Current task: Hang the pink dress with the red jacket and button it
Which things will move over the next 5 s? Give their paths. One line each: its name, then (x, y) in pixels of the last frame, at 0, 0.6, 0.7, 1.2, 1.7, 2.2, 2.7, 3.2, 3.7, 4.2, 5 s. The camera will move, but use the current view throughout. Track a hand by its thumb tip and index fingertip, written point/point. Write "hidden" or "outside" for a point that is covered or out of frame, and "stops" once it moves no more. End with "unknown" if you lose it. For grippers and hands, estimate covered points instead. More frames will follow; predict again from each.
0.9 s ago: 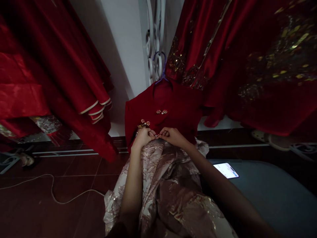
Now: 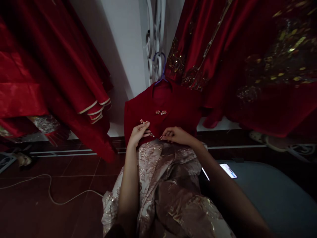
red jacket with gold clasps: (162, 114) (163, 114) (162, 114) (163, 115) (165, 115) (167, 115) (166, 117) (168, 120) (164, 105) (162, 106) (134, 139)
left hand: (149, 125)/(150, 127) (145, 124)/(146, 124) (145, 125)/(146, 124) (146, 126)/(147, 126) (160, 110)/(161, 110) (161, 117)/(160, 114) (165, 112)/(165, 111) (164, 111)/(163, 110) (142, 107)/(134, 95) (125, 101)/(125, 100) (140, 106)/(141, 105)
right hand: (163, 139)/(163, 138) (165, 141)/(165, 140) (165, 142)/(166, 140) (166, 142)/(167, 141) (177, 149)/(175, 147) (181, 147)/(180, 146) (180, 146)/(179, 146) (169, 108)/(167, 107) (172, 99)/(182, 100) (191, 94)/(194, 103) (200, 95)/(196, 91)

